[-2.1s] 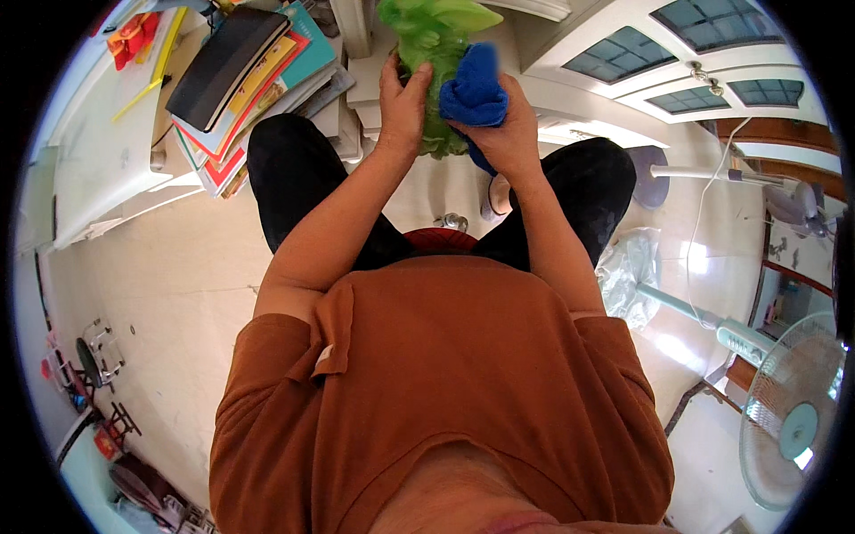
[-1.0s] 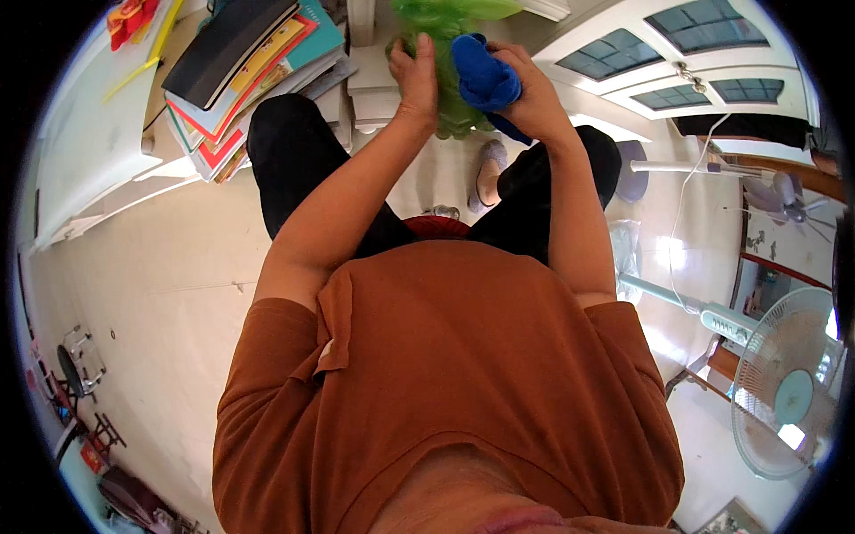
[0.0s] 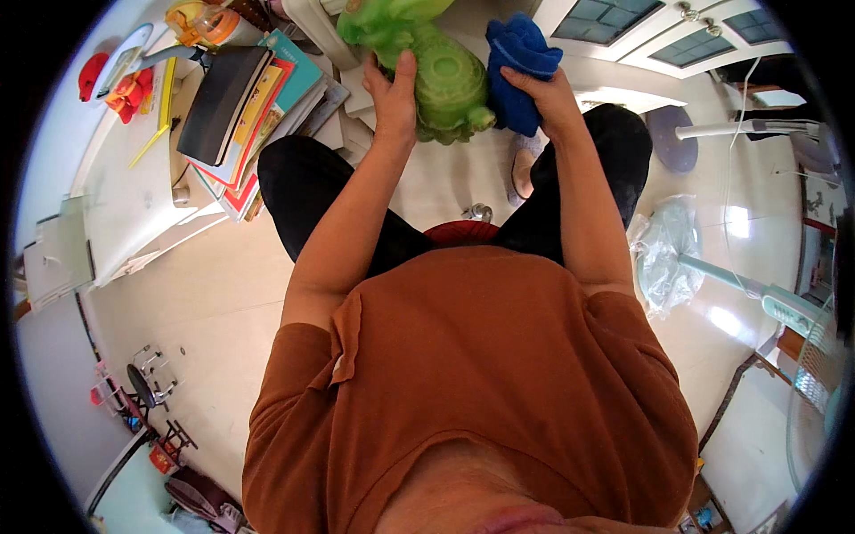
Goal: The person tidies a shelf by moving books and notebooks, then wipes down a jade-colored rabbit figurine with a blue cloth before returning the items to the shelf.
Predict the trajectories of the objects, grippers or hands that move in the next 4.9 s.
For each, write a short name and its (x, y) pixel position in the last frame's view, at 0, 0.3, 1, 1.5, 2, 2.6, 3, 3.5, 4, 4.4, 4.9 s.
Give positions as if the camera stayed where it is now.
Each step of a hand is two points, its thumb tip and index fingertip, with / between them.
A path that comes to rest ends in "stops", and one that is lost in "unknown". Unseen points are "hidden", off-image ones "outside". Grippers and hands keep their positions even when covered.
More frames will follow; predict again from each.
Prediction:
jade-green rabbit figurine: (436, 69) (418, 66) (415, 65) (413, 59) (425, 67) (442, 46) (424, 47) (441, 48) (443, 44) (437, 48) (436, 46)
blue cloth: (520, 67) (458, 70) (452, 54) (484, 72) (485, 101) (466, 106) (468, 38) (500, 49) (475, 88) (469, 67) (469, 76)
left hand: (408, 54)/(377, 48) (402, 59)/(376, 52) (399, 58)/(379, 50) (438, 52)/(386, 40) (444, 71)/(411, 44) (450, 83)/(424, 24) (445, 82)/(417, 30) (458, 82)/(407, 22) (452, 80)/(405, 23) (453, 83)/(404, 32) (451, 82)/(403, 31)
right hand: (492, 78)/(494, 58) (454, 97)/(470, 50) (440, 77)/(460, 38) (470, 83)/(485, 60) (472, 91)/(470, 88) (466, 91)/(459, 83) (442, 50)/(493, 22) (482, 54)/(508, 46) (474, 83)/(478, 74) (471, 50)/(478, 54) (460, 74)/(475, 70)

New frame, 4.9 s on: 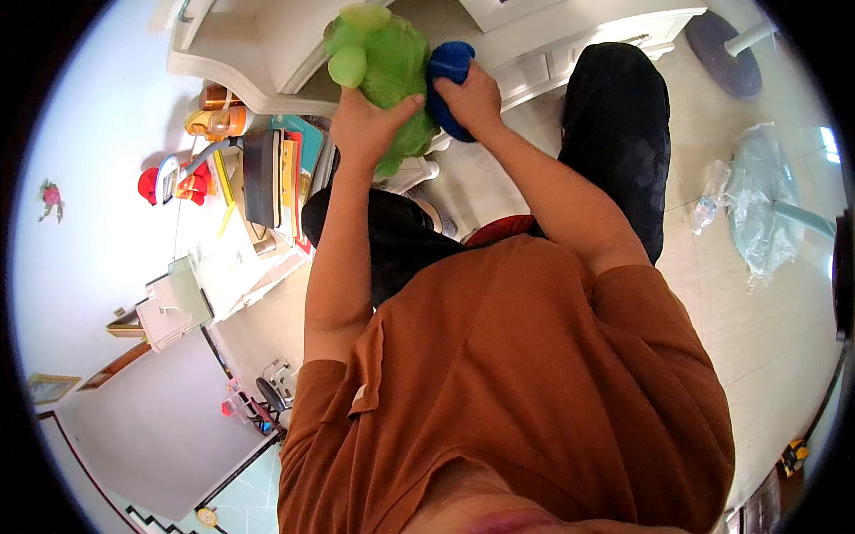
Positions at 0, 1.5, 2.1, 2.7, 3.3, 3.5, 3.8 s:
blue cloth: (449, 80) (458, 73) (459, 59) (466, 60) (441, 40) (436, 32) (485, 49)
right hand: (436, 84)/(455, 71) (439, 57)/(453, 48) (441, 49)/(459, 38) (456, 48)/(464, 42) (422, 39)/(433, 22) (420, 37)/(441, 17) (467, 42)/(485, 34)

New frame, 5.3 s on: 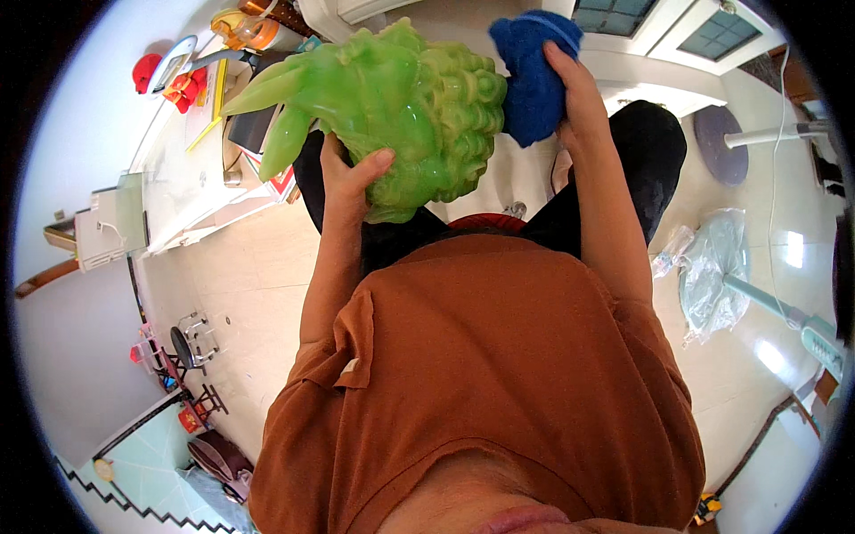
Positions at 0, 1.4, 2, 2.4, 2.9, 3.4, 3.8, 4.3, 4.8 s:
jade-green rabbit figurine: (394, 117) (391, 122) (391, 123) (386, 119) (359, 106) (351, 106) (376, 124) (388, 137) (396, 151)
blue cloth: (533, 72) (489, 73) (521, 98) (505, 86) (470, 118) (451, 98) (531, 98) (509, 118) (443, 90)
left hand: (391, 153)/(366, 108) (436, 157)/(384, 115) (413, 151)/(373, 119) (410, 152)/(368, 116) (323, 125)/(323, 101) (360, 141)/(327, 110) (370, 172)/(341, 132) (400, 189)/(363, 143) (422, 200)/(406, 166)
right hand: (539, 48)/(520, 47) (471, 97)/(496, 63) (506, 107)/(504, 76) (494, 92)/(502, 61) (456, 149)/(470, 104) (447, 120)/(460, 75) (539, 63)/(508, 53) (515, 68)/(503, 69) (432, 103)/(436, 62)

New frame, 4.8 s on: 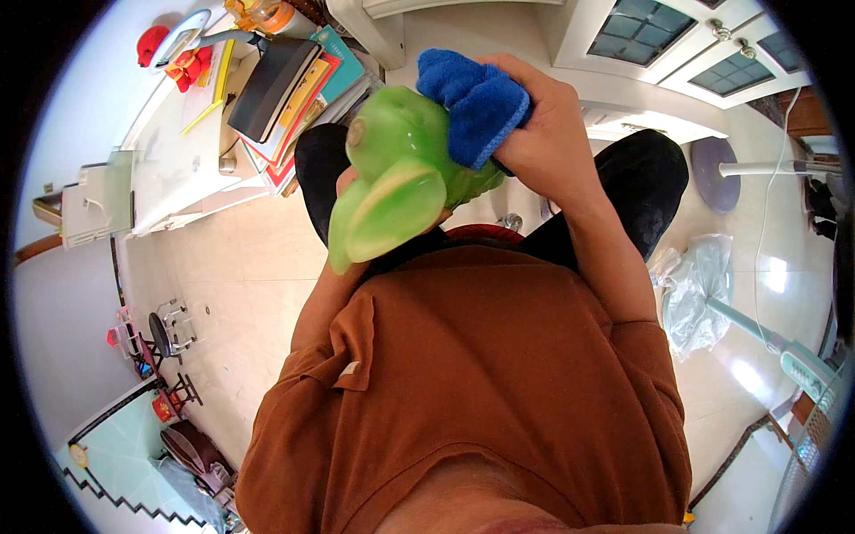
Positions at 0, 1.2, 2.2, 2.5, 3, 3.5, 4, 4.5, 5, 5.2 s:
jade-green rabbit figurine: (407, 158) (424, 156) (410, 99) (391, 60) outside outside outside outside stops
blue cloth: (474, 104) (546, 150) (552, 151) (556, 150) (486, 61) (438, 43) (435, 50) hidden hidden hidden
left hand: (430, 210)/(415, 173) (431, 216)/(396, 154) (323, 124)/(339, 90) (271, 104)/(288, 62) unknown
right hand: (463, 117)/(470, 73) (550, 117)/(533, 113) (509, 177)/(567, 107) (508, 166)/(585, 93) (448, 78)/(522, 27) (407, 44)/(464, 11) (418, 48)/(453, 13) unknown

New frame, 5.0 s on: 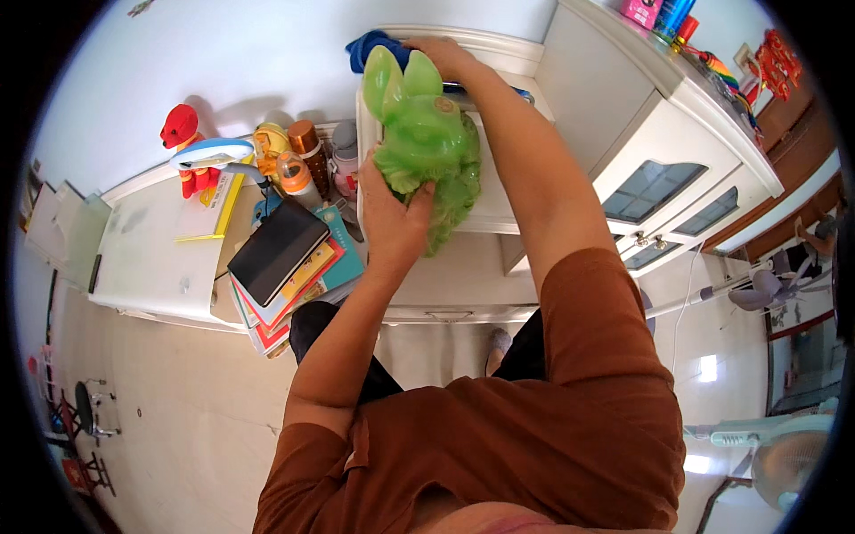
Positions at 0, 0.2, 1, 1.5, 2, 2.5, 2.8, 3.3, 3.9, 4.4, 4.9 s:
jade-green rabbit figurine: (430, 150) (434, 152) (431, 170) (439, 169) (436, 161) (419, 180) (394, 244) (432, 23) (463, 10) (464, 29) (461, 32)
blue cloth: (378, 51) (459, 61) (518, 67) (494, 170) (505, 185) stops
left hand: (427, 185)/(385, 145) (427, 184)/(388, 143) (424, 180)/(384, 143) (425, 190)/(376, 155) (437, 203)/(405, 171) (430, 225)/(391, 186) (396, 293)/(356, 243) (380, 38)/outside (427, 22)/(425, 5) (422, 36)/(425, 23) (422, 39)/(422, 33)
right hand: (408, 72)/(401, 46) (477, 62)/(467, 45) (527, 96)/(544, 85) (502, 199)/(515, 185) (463, 171)/(487, 130) (451, 176)/(466, 147) (441, 219)/(460, 171) (493, 8)/outside (493, 29)/(539, 20) (493, 42)/(539, 32) (490, 49)/(536, 37)

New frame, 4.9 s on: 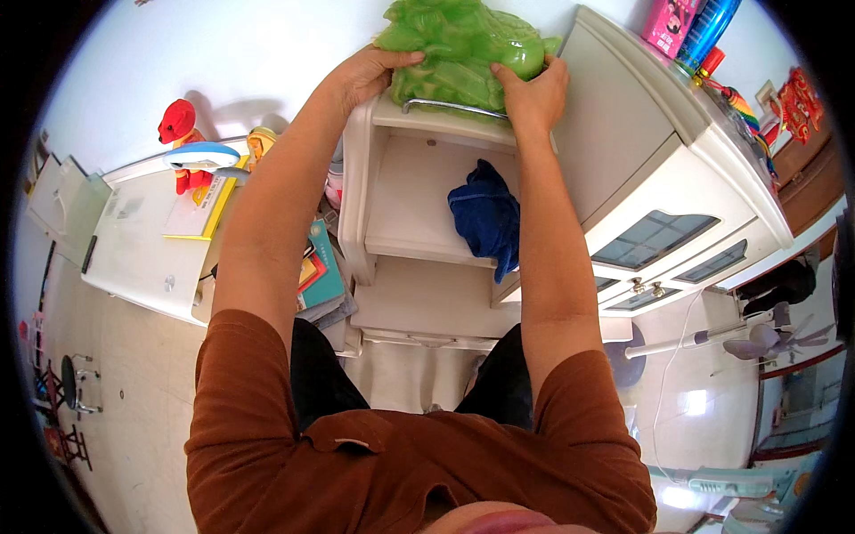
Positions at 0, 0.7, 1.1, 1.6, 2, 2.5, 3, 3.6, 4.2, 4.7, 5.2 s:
jade-green rabbit figurine: (461, 48) (466, 114) stops
blue cloth: (486, 215) (472, 193) (416, 207) (449, 267) (423, 296) (395, 320) stops
stack of books with black notebook: (314, 267) (314, 267) (314, 267) (314, 267) (314, 267) (274, 265) (274, 277) (280, 317) (295, 334) (307, 353) (268, 277)
left hand: (422, 53)/(425, 45) (423, 236)/(422, 223) (402, 271)/(401, 232) (366, 291)/(367, 268) (287, 283)/(270, 266) (251, 278)/(228, 278) (263, 296)/(235, 288) (265, 349)/(250, 350) (231, 352)/(257, 338) (296, 381)/(288, 350) (268, 320)/(239, 277)
right hand: (496, 68)/(548, 59) (460, 211)/(481, 179) (412, 229)/(416, 197) (442, 287)/(451, 260) (423, 312)/(419, 286) (333, 332)/(334, 312) (290, 313)/(296, 309) (314, 331)/(317, 331) (331, 340)/(328, 332) (345, 374)/(347, 339) (305, 300)/(299, 256)

